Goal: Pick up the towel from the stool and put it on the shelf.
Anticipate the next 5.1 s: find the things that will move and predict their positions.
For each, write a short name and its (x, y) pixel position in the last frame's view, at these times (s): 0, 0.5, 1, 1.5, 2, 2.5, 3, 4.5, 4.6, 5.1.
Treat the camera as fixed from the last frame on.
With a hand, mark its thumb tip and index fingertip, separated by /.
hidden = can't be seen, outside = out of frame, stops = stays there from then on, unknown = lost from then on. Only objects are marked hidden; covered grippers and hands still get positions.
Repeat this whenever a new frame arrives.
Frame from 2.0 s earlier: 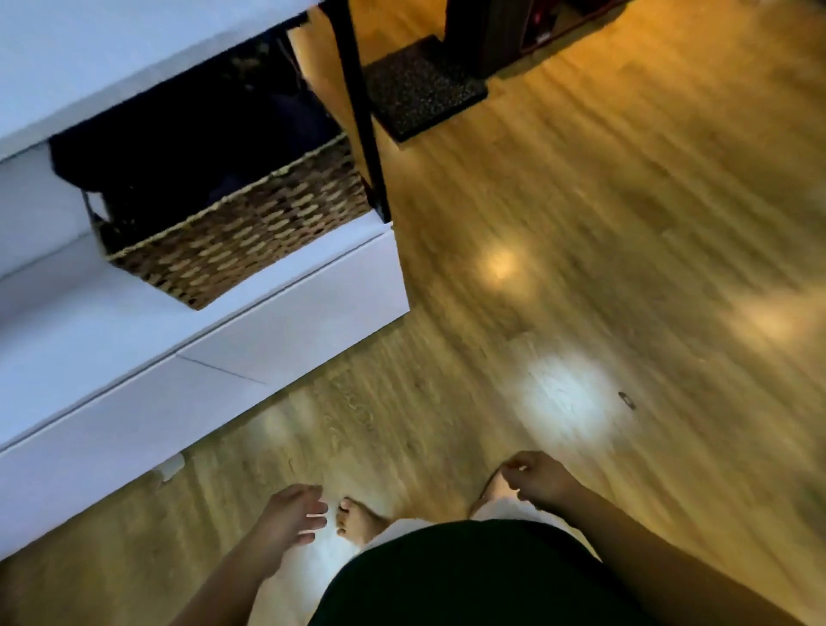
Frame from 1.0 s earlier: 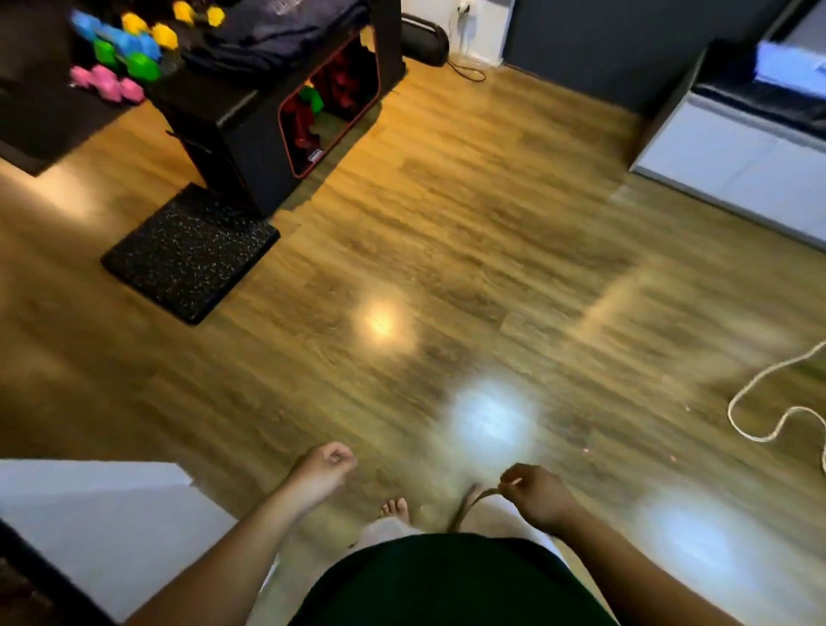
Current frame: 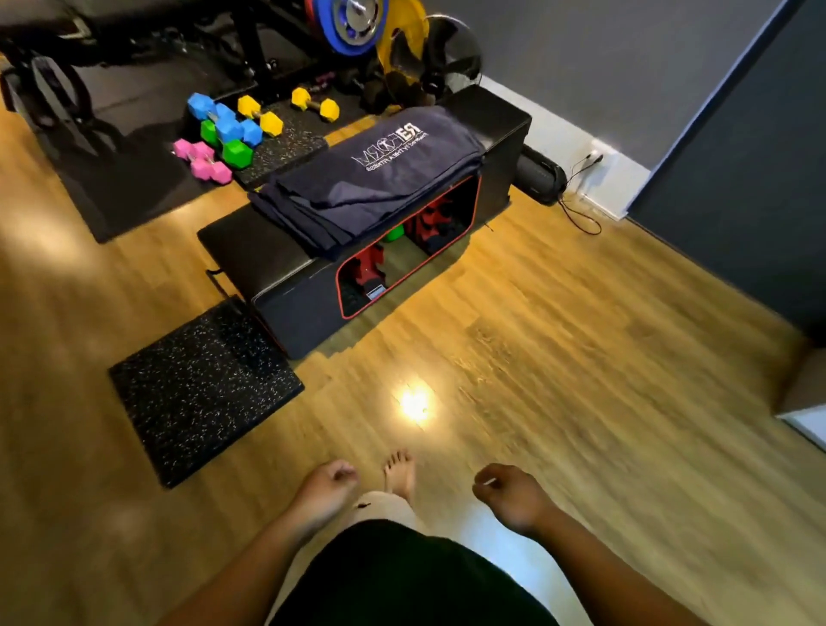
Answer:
navy towel with white logo: (372, 170) (372, 170) (372, 170) (372, 170) (380, 161) (389, 158) (385, 172) stops
stack of folded navy towels: (359, 187) (359, 187) (359, 187) (359, 187) (359, 187) (359, 187) (359, 187) (359, 187) (359, 187) (387, 189)
left hand: (355, 481)/(361, 484) (373, 292)/(373, 289) (368, 211)/(369, 220) (339, 196)/(341, 200) (332, 203)/(334, 217) (338, 208)/(330, 222) (327, 221)/(310, 229) (326, 197)/(304, 201) (313, 204)/(287, 223) (315, 202)/(300, 229)
right hand: (474, 483)/(472, 482) (448, 301)/(447, 306) (398, 189)/(399, 189) (359, 183)/(358, 184) (356, 213)/(343, 218) (375, 186)/(373, 198) (416, 168)/(416, 171) (427, 141)/(428, 143) (429, 134)/(434, 141) (437, 138)/(453, 149)

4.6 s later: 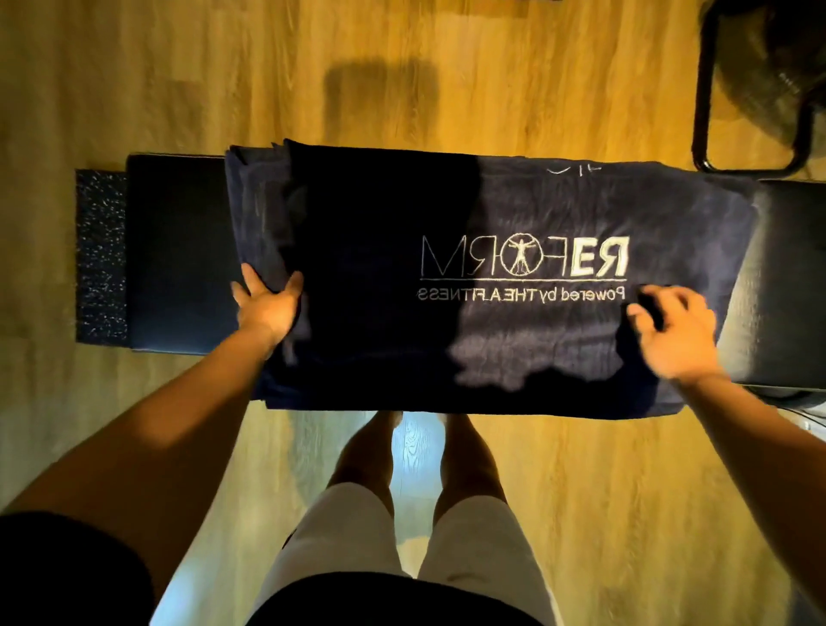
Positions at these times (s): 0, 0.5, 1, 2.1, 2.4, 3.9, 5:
navy towel with white logo: (503, 281) (492, 282) (495, 286) (509, 296) (496, 338) outside outside
stack of folded navy towels: (484, 287) (483, 290) (486, 298) (500, 309) (487, 355) outside outside
left hand: (305, 274)/(255, 263) (307, 277)/(272, 281) (330, 293)/(325, 290) (347, 301)/(328, 292) (323, 374)/(292, 340) outside outside
right hand: (637, 309)/(646, 298) (659, 300)/(671, 319) (659, 302)/(662, 305) (678, 326)/(649, 320) (677, 314)/(656, 293) outside outside

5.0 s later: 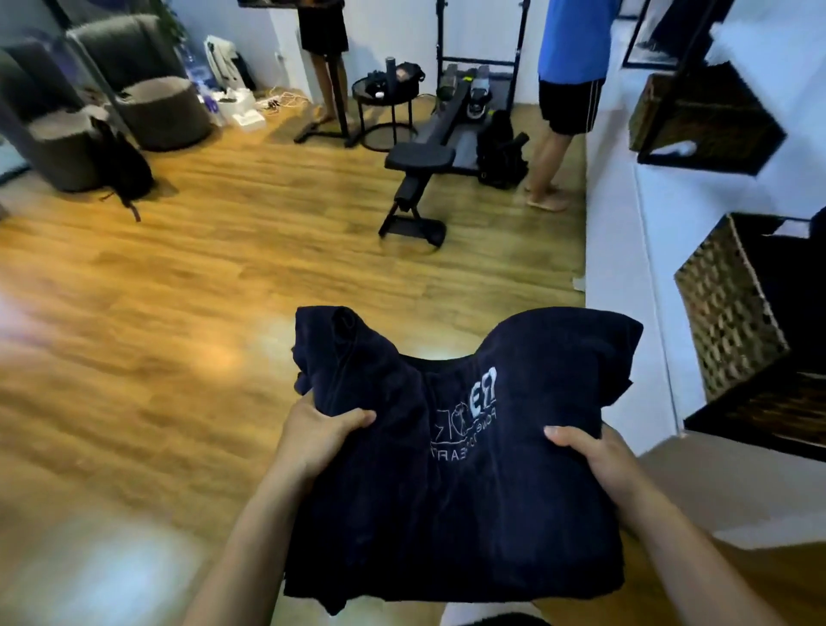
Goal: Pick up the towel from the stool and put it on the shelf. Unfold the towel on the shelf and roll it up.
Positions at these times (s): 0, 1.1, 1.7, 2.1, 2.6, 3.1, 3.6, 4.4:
navy towel with white logo: (454, 458) (567, 147) (680, 137) (697, 168) (699, 189) (711, 181) (710, 180) (708, 169)
stack of folded navy towels: (452, 471) (562, 134) (676, 127) (691, 160) (693, 180) (704, 173) (701, 165) (701, 165)
left hand: (373, 410)/(352, 393) (570, 120)/(571, 119) (698, 110)/(704, 105) (727, 131)/(726, 132) (667, 177)/(689, 173) (676, 173)/(697, 170) (668, 176)/(686, 179) (655, 149)/(664, 153)
right hand: (545, 431)/(541, 413) (601, 160)/(614, 164) (712, 156)/(718, 167) (733, 185)/(730, 219) (684, 217)/(711, 227) (709, 210)/(736, 224) (680, 191)/(694, 200) (681, 215)/(693, 216)

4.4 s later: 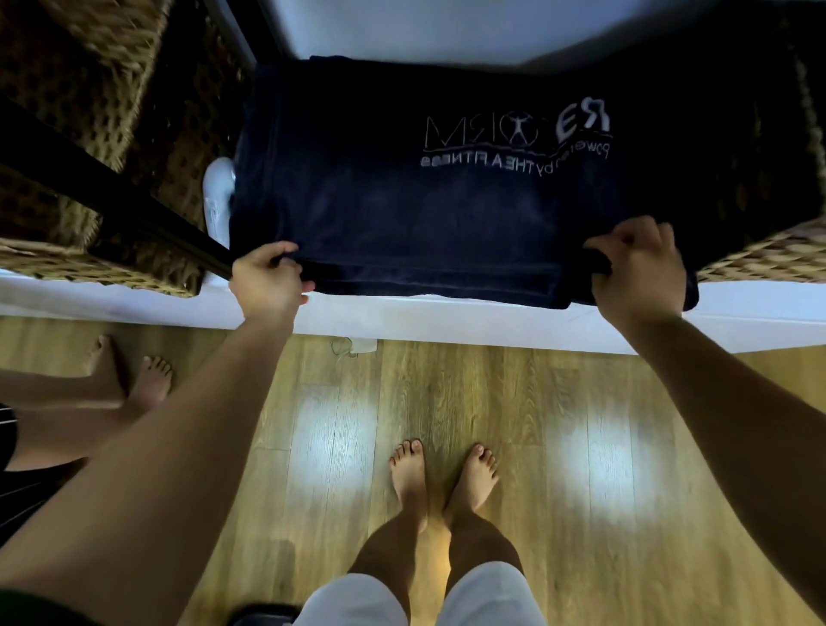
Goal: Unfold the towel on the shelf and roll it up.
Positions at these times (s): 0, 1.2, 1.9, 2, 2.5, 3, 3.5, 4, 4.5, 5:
navy towel with white logo: (458, 183) (462, 188) (459, 174) (454, 176) (474, 181) (492, 218) (773, 362) hidden outside outside
left hand: (283, 264)/(296, 245) (305, 232)/(296, 219) (258, 228)/(254, 212) (252, 225)/(248, 212) (248, 229)/(238, 217) (143, 207)/(154, 193) unknown
right hand: (613, 267)/(596, 241) (335, 244)/(333, 237) (608, 213)/(587, 216) (588, 233)/(563, 241) (708, 190)/(680, 194) outside unknown

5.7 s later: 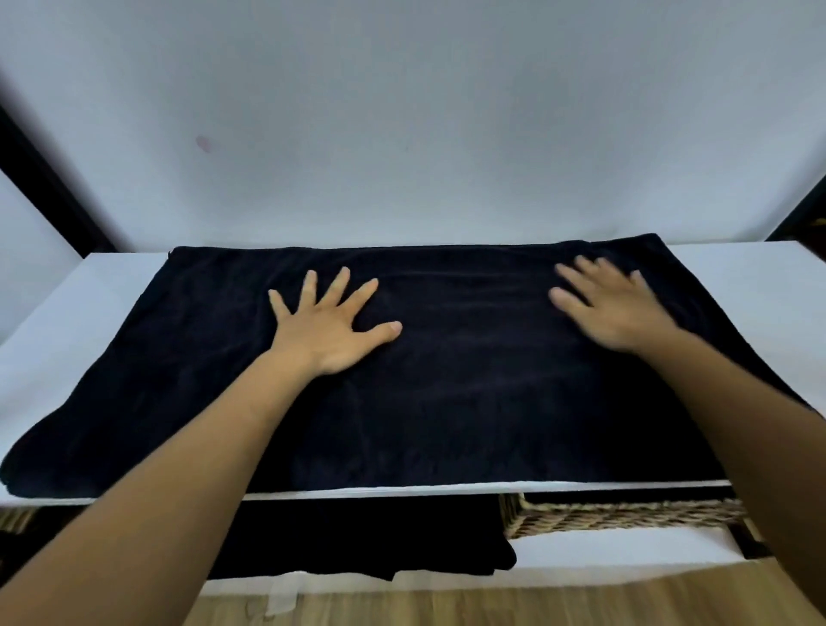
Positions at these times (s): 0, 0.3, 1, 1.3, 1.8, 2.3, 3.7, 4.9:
navy towel with white logo: (419, 364) (419, 364) (419, 364) (419, 364) (419, 364) (419, 364) (625, 364) (607, 358)
left hand: (385, 315)/(362, 278) (321, 280)/(294, 253) (383, 363)/(353, 316) (515, 403)/(492, 337) (583, 372)/(576, 326) (649, 319)/(655, 290) (714, 243)/(728, 241) (708, 257)/(743, 242)
right hand: (560, 291)/(570, 264) (597, 267)/(619, 238) (481, 406)/(479, 340) (562, 364)/(564, 318) (660, 386)/(663, 342) (681, 406)/(673, 354) outside outside

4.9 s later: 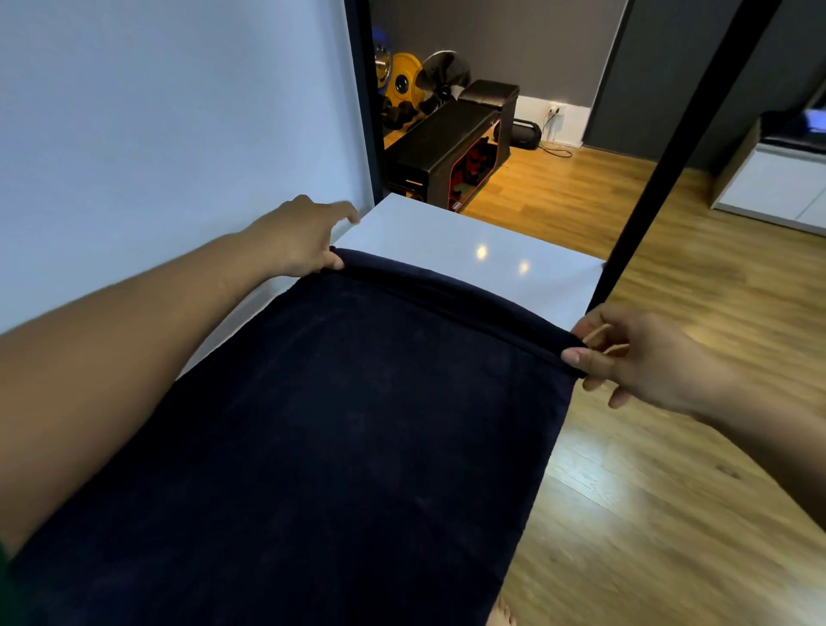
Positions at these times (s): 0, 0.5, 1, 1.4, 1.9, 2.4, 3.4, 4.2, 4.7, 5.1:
navy towel with white logo: (342, 439) (346, 417) (343, 428) (339, 435) (377, 418) (344, 432) (366, 424) (365, 419) (379, 404) (370, 409)
left hand: (343, 263)/(356, 230) (344, 250)/(350, 248) (334, 264)/(338, 257) (355, 262)/(364, 248) (363, 239)/(370, 233) (348, 266)/(351, 263) (352, 267)/(388, 245) (393, 280)/(423, 255) (400, 274)/(428, 235) (366, 320)/(382, 267)
right hand: (562, 357)/(574, 343) (573, 340)/(581, 335) (583, 345)/(571, 325) (558, 342)/(564, 320) (559, 324)/(587, 317) (555, 349)/(551, 348) (549, 338)/(557, 326) (484, 341)/(498, 288) (481, 324)/(507, 271) (415, 437)/(437, 361)

